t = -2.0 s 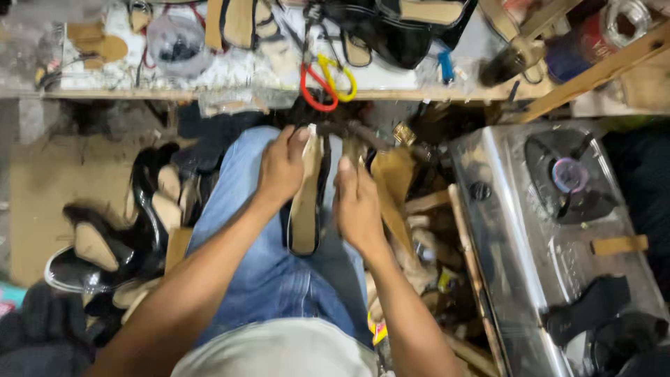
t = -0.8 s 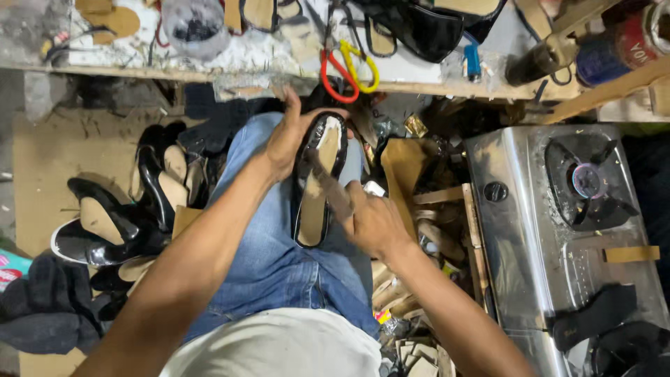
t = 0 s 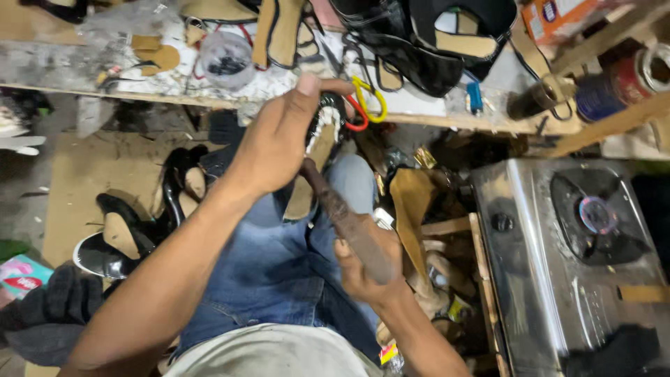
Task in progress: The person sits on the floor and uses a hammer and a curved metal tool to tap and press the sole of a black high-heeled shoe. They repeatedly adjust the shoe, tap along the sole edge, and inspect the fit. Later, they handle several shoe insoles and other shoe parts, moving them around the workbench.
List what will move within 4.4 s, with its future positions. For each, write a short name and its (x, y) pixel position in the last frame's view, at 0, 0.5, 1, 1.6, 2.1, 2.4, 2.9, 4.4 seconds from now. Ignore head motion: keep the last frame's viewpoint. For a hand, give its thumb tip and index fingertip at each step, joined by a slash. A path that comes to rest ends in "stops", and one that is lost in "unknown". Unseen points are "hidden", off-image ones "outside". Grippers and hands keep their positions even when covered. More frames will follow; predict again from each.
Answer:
black patent shoe with tan sole: (317, 152) (264, 152) (283, 165) (297, 185) (285, 177) (241, 170) (208, 190) (345, 186)
cobbler's hammer with curved head: (356, 236) (424, 208) (363, 191) (395, 210) (391, 239) (311, 200) (276, 297) (276, 297)
left hand: (299, 95)/(334, 104) (210, 105)/(276, 96) (259, 144)/(295, 122) (328, 200)/(319, 161) (335, 198)/(337, 158) (219, 144)/(224, 121) (90, 139)/(132, 124) (354, 212)/(337, 156)
right hand: (342, 250)/(341, 236) (323, 206)/(323, 213) (363, 210)/(338, 221) (397, 235)/(359, 250) (385, 253)/(375, 265) (318, 204)/(287, 233) (319, 237)/(284, 230) (356, 206)/(345, 157)

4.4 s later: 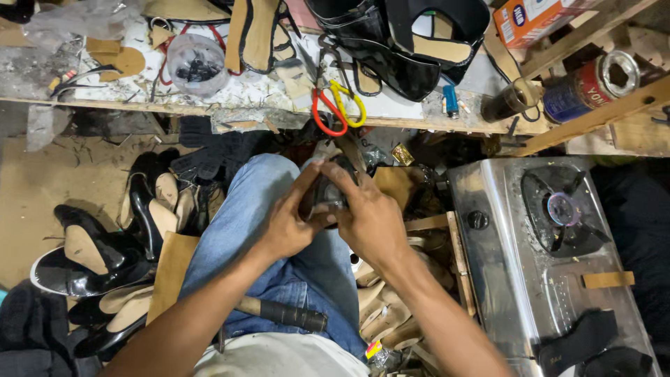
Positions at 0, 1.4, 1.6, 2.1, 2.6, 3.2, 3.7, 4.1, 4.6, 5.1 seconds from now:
black patent shoe with tan sole: (326, 192) (236, 172) (250, 174) (266, 186) (278, 180) (280, 178) (280, 179) (285, 176) (264, 144) (247, 156)
left hand: (335, 217)/(316, 160) (244, 181)/(222, 122) (271, 192)/(234, 121) (275, 207)/(261, 130) (295, 216)/(280, 129) (291, 176)/(283, 123) (275, 163)/(281, 131) (289, 160)/(279, 128) (273, 163)/(267, 108) (250, 146)/(244, 100)
right hand: (337, 211)/(324, 163) (259, 172)/(263, 155) (280, 164)/(274, 166) (291, 183)/(290, 199) (305, 185)/(300, 202) (301, 170)/(305, 181) (294, 180)/(300, 203) (300, 162)/(311, 134) (284, 166)/(294, 132) (267, 154)/(275, 128)

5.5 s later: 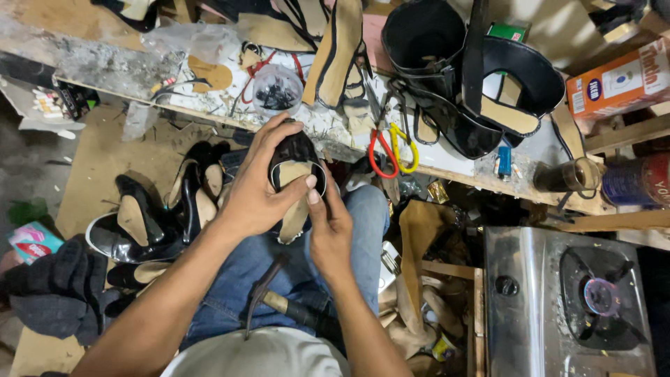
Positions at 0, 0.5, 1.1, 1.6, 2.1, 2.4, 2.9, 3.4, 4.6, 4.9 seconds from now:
black patent shoe with tan sole: (296, 183) (314, 204) (317, 201) (287, 196) (367, 221) (519, 287) (649, 311) (529, 271) (345, 213) (338, 224)
left hand: (308, 182)/(296, 129) (298, 167)/(305, 123) (298, 173)/(309, 151) (268, 181)/(279, 168) (319, 174)/(329, 155) (322, 206)/(329, 187) (307, 188)/(315, 179) (347, 220)/(350, 181) (333, 185)/(315, 163) (316, 202)/(306, 178)
right hand: (310, 193)/(320, 165) (341, 237)/(379, 188) (311, 227)/(353, 172) (274, 198)/(293, 170) (376, 264)/(376, 230) (520, 333)/(484, 286) (589, 334)/outside (554, 328)/(570, 292) (330, 234)/(335, 230) (394, 193)/(400, 183)

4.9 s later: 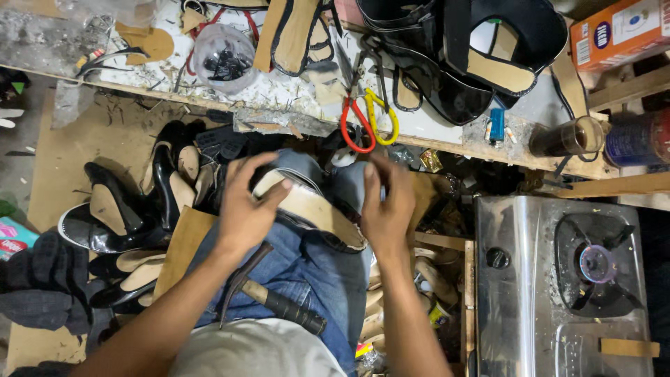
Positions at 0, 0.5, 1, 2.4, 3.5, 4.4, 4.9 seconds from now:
black patent shoe with tan sole: (312, 207) (265, 192) (275, 173) (263, 170) (273, 197) (321, 205) (253, 165)
metal pincers: (372, 65) (378, 56) (389, 88) (366, 88) stops
left hand: (286, 185)/(273, 159) (227, 189)/(219, 170) (251, 155)/(245, 130) (238, 154)/(234, 130) (270, 148)/(240, 103) (267, 162)/(277, 115) (249, 168)/(249, 139)
right hand: (370, 171)/(375, 159) (372, 65)/(381, 60) (379, 122)/(366, 130) (287, 170)/(301, 145) (301, 208)/(321, 178) (368, 221)/(300, 221) (308, 189)/(300, 176)

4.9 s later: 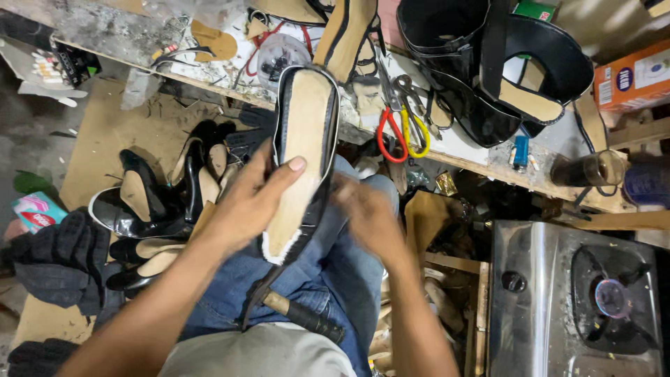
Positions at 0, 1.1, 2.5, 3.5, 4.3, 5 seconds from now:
black patent shoe with tan sole: (300, 162) (305, 188) (311, 180) (292, 195) (290, 196) (300, 199)
metal pincers: (411, 103) (328, 204) (338, 196) (330, 182) (353, 206) (339, 222)
left hand: (300, 164)/(297, 139) (283, 184)/(289, 164) (294, 200)/(288, 158) (314, 159)/(308, 132) (295, 202)/(296, 146) (334, 174)/(339, 116)
right hand: (344, 191)/(335, 179) (331, 219)/(334, 205) (350, 218)/(352, 210) (330, 193)/(337, 189) (338, 202)/(328, 208) (315, 211)/(319, 207)

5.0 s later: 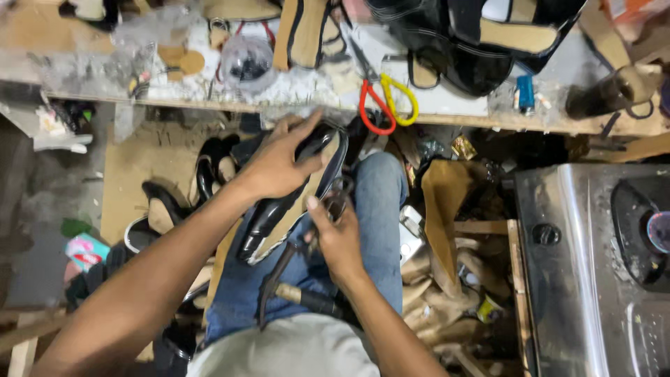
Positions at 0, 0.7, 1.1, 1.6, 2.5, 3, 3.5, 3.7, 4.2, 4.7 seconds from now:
black patent shoe with tan sole: (296, 191) (269, 198) (315, 168) (294, 162) (295, 171) (297, 180) (295, 179) (296, 171) (280, 166) (278, 170)
metal pincers: (333, 204) (295, 166) (309, 202) (306, 193) (395, 74) stops
left hand: (324, 158)/(317, 99) (262, 221)/(260, 176) (281, 219)/(283, 169) (277, 198)/(263, 156) (284, 149)/(287, 133) (301, 195)/(293, 144) (297, 196)/(289, 151) (274, 193)/(278, 150) (202, 169)/(210, 144) (226, 153)/(289, 144)
right hand: (310, 198)/(317, 194) (285, 193)/(285, 161) (317, 217)/(320, 200) (333, 204)/(326, 195) (319, 160)/(338, 132) (302, 172)/(305, 135) (307, 178)/(284, 153) (313, 178)/(295, 149) (320, 197)/(320, 171) (276, 244)/(310, 179)

